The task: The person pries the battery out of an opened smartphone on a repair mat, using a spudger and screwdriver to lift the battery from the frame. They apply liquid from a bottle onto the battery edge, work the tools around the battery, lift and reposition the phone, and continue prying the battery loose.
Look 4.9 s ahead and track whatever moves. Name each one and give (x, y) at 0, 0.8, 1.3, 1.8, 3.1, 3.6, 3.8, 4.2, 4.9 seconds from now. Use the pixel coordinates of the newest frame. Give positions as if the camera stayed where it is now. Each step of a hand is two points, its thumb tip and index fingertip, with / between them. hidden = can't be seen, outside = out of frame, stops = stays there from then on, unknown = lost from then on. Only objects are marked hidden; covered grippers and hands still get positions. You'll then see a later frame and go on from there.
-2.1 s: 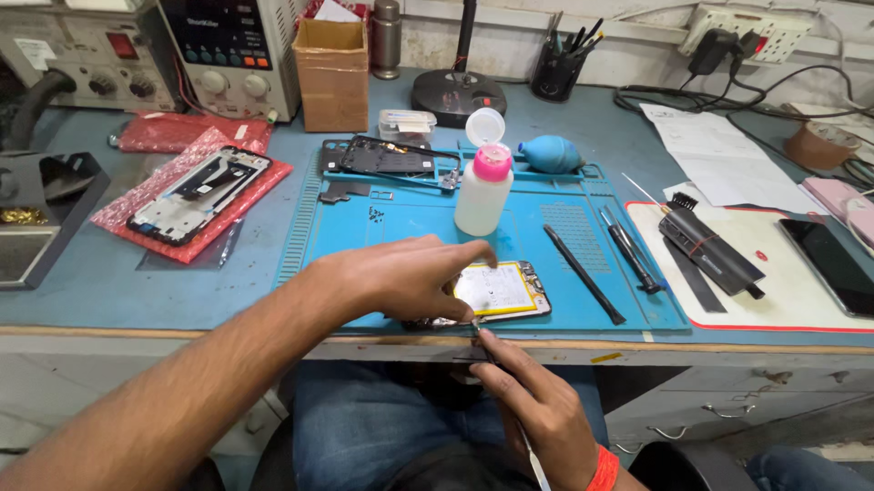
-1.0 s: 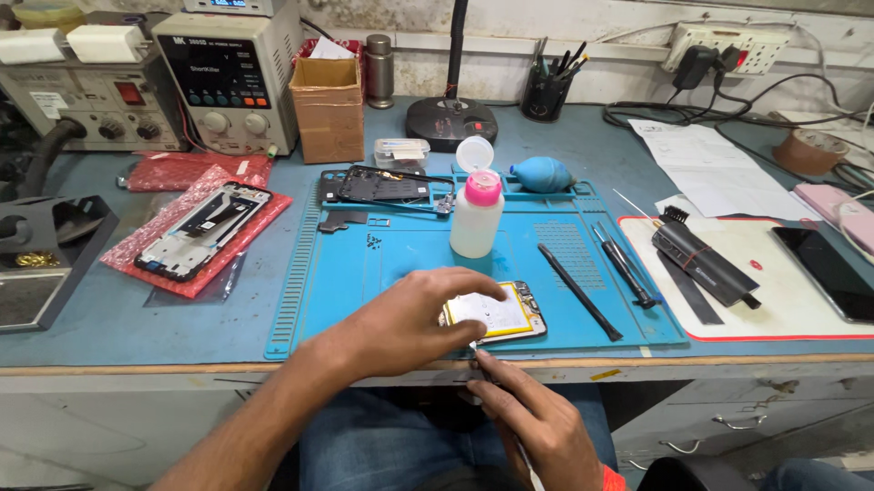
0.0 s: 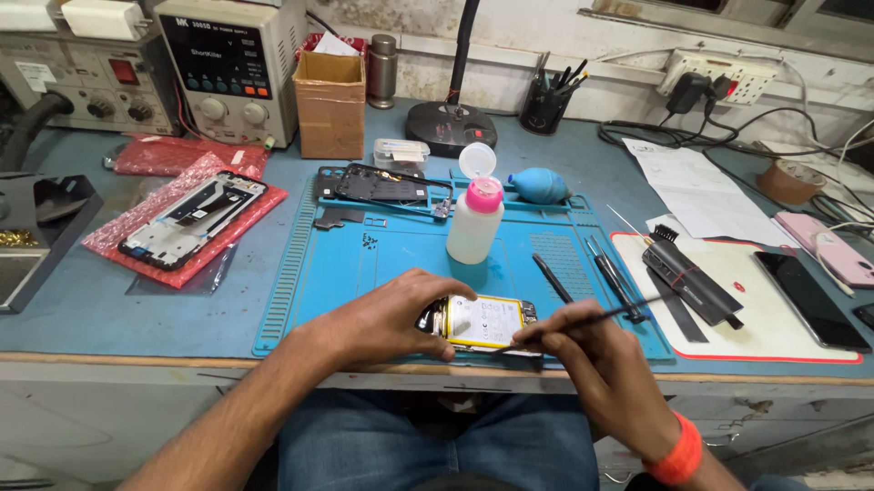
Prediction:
thin metal pry tool with flat silver tips: (580, 322) (520, 282) (522, 327) (511, 432) (479, 435) (589, 344) (586, 312) (573, 288) (539, 284)
left hand: (452, 364)/(472, 296) (455, 358)/(471, 300) (457, 356)/(469, 296) (459, 352)/(468, 310) (461, 345)/(472, 308) (465, 354)/(475, 304) (466, 351)/(477, 298) stops
right hand: (556, 337)/(548, 332) (503, 312)/(504, 317) (514, 350)/(499, 345) (508, 422)/(481, 401) (471, 435)/(457, 408) (568, 354)/(562, 341) (550, 332)/(549, 327) (544, 317)/(546, 311) (520, 315)/(522, 317)

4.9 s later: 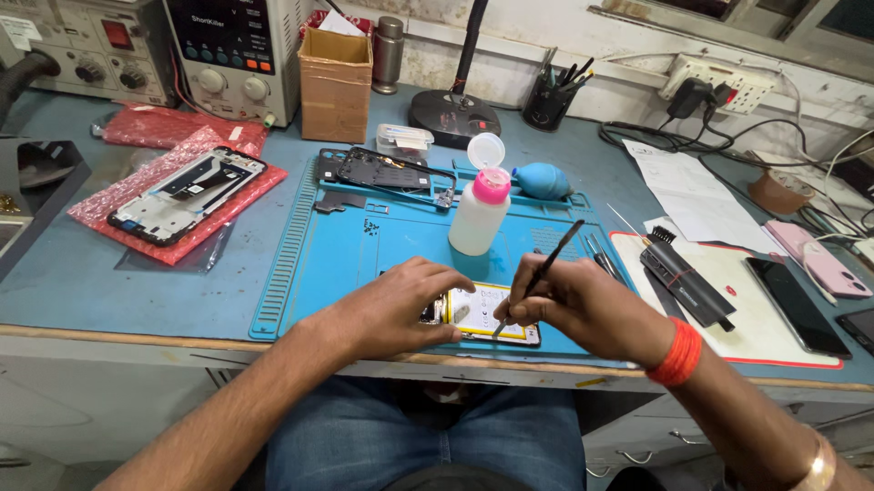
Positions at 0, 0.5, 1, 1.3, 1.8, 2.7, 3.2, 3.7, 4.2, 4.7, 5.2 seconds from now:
thin metal pry tool with flat silver tips: (537, 280) (523, 267) (542, 276) (535, 277) (515, 275) (509, 319) (550, 344) (550, 342) (502, 264) (519, 346) (507, 412)
right hand: (517, 309)/(518, 311) (510, 297)/(511, 301) (518, 306)/(523, 307) (513, 305)/(518, 308) (498, 303)/(496, 305) (499, 338)/(489, 335) (517, 341)/(499, 337) (519, 325)/(504, 323) (490, 292)/(478, 292) (516, 355)/(486, 340) (490, 392)/(486, 379)

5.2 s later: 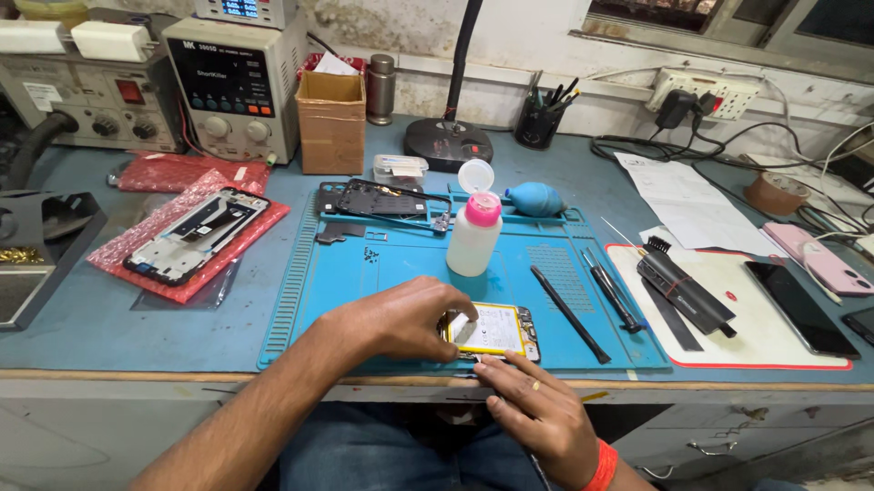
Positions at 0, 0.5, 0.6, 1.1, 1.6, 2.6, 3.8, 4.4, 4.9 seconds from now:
thin metal pry tool with flat silver tips: (516, 431) (518, 438) (518, 441) (524, 437) (520, 439) (517, 438) (497, 450) (511, 444) (531, 439)
left hand: (449, 355)/(470, 322) (454, 364)/(485, 307) (453, 363)/(487, 303) (458, 357)/(488, 311) (461, 356)/(510, 311) (453, 361)/(492, 311) (472, 354)/(511, 308) (462, 352)/(501, 299) (449, 357)/(488, 296)
right hand: (498, 411)/(493, 399) (495, 400)/(489, 394) (492, 400)/(489, 396) (494, 395)/(493, 392) (495, 400)/(493, 399) (493, 403)/(475, 371) (478, 418)/(469, 366) (491, 410)/(472, 368) (496, 400)/(477, 367)

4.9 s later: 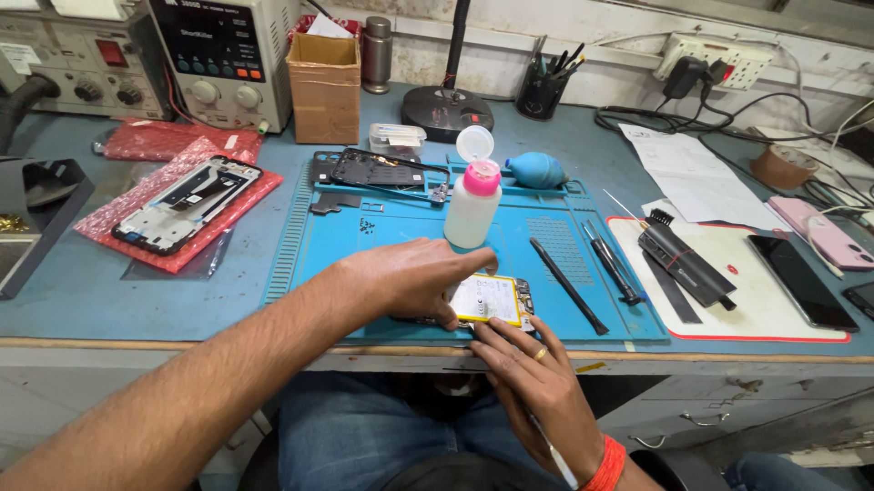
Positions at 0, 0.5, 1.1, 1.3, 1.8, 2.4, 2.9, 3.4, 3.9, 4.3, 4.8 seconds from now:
thin metal pry tool with flat silver tips: (527, 409) (578, 361) (628, 282) (587, 285) (584, 274) (559, 259) (552, 255) (529, 262) (513, 263) (507, 271) (529, 401)
right hand: (493, 372)/(474, 340) (530, 352)/(509, 336) (588, 305)/(593, 292) (565, 305)/(574, 294) (554, 301)/(562, 294) (536, 292)/(540, 288) (527, 285)/(537, 277) (507, 290)/(512, 284) (489, 294)/(494, 287) (484, 299)/(487, 293) (501, 382)/(483, 368)

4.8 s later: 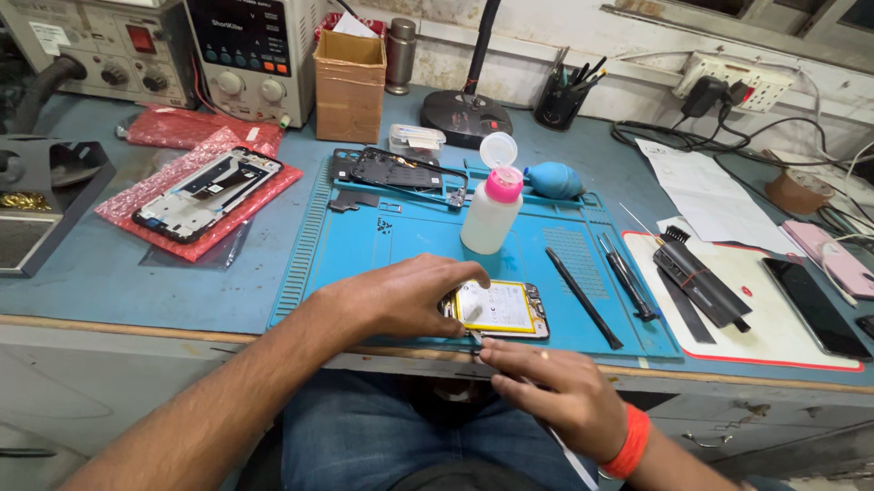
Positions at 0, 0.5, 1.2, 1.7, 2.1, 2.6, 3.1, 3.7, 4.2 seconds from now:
thin metal pry tool with flat silver tips: (535, 412) (506, 416) (488, 424) (482, 426) (473, 422) (474, 425) (489, 424) (503, 400) (503, 400)
left hand: (461, 334)/(484, 284) (459, 333)/(478, 301) (452, 336)/(488, 288) (455, 331)/(489, 284) (452, 330)/(499, 276) (455, 332)/(500, 269) (450, 334)/(472, 284) (431, 336)/(453, 267) (397, 344)/(423, 253)
right hand: (508, 390)/(491, 375) (481, 401)/(467, 370) (466, 413)/(462, 362) (461, 410)/(458, 363) (448, 419)/(455, 363) (447, 418)/(455, 365) (454, 415)/(462, 363) (531, 396)/(525, 363) (579, 336)/(581, 304)

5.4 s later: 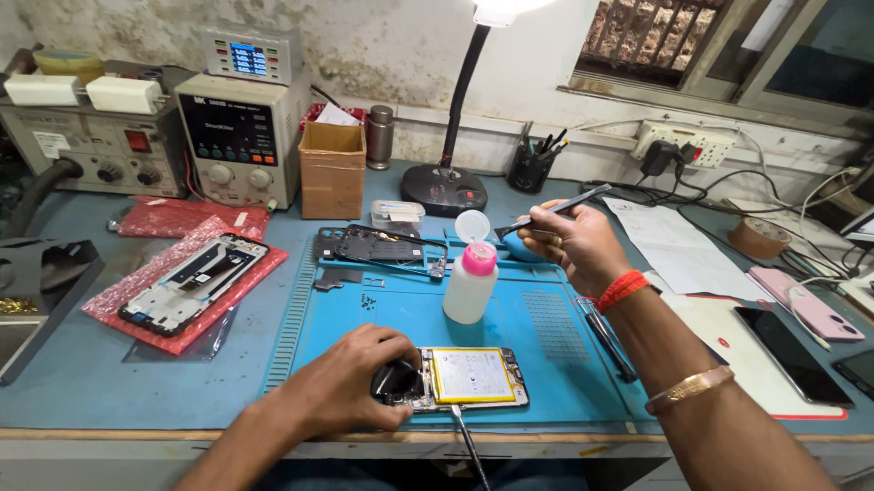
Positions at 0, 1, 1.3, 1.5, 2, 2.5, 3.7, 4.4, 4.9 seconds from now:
thin metal pry tool with flat silver tips: (477, 465) (477, 465) (509, 480) (515, 467) (513, 464) (522, 464) (530, 450) stops
black plastic spudger: (553, 210) (539, 217) (539, 222) (540, 220) (545, 215) (536, 230) (518, 325) (520, 324) (570, 217)
left hand: (402, 419)/(411, 367) (415, 430)/(428, 371) (415, 423)/(426, 365) (417, 416)/(423, 361) (416, 416)/(424, 362) (419, 411)/(425, 361) stops
right hand: (538, 208)/(536, 211) (524, 219)/(526, 222) (525, 223)/(526, 228) (526, 220)/(525, 227) (531, 213)/(535, 220) (525, 221)/(524, 232) (510, 331)/(516, 326) (512, 330)/(514, 337) (556, 221)/(551, 227)

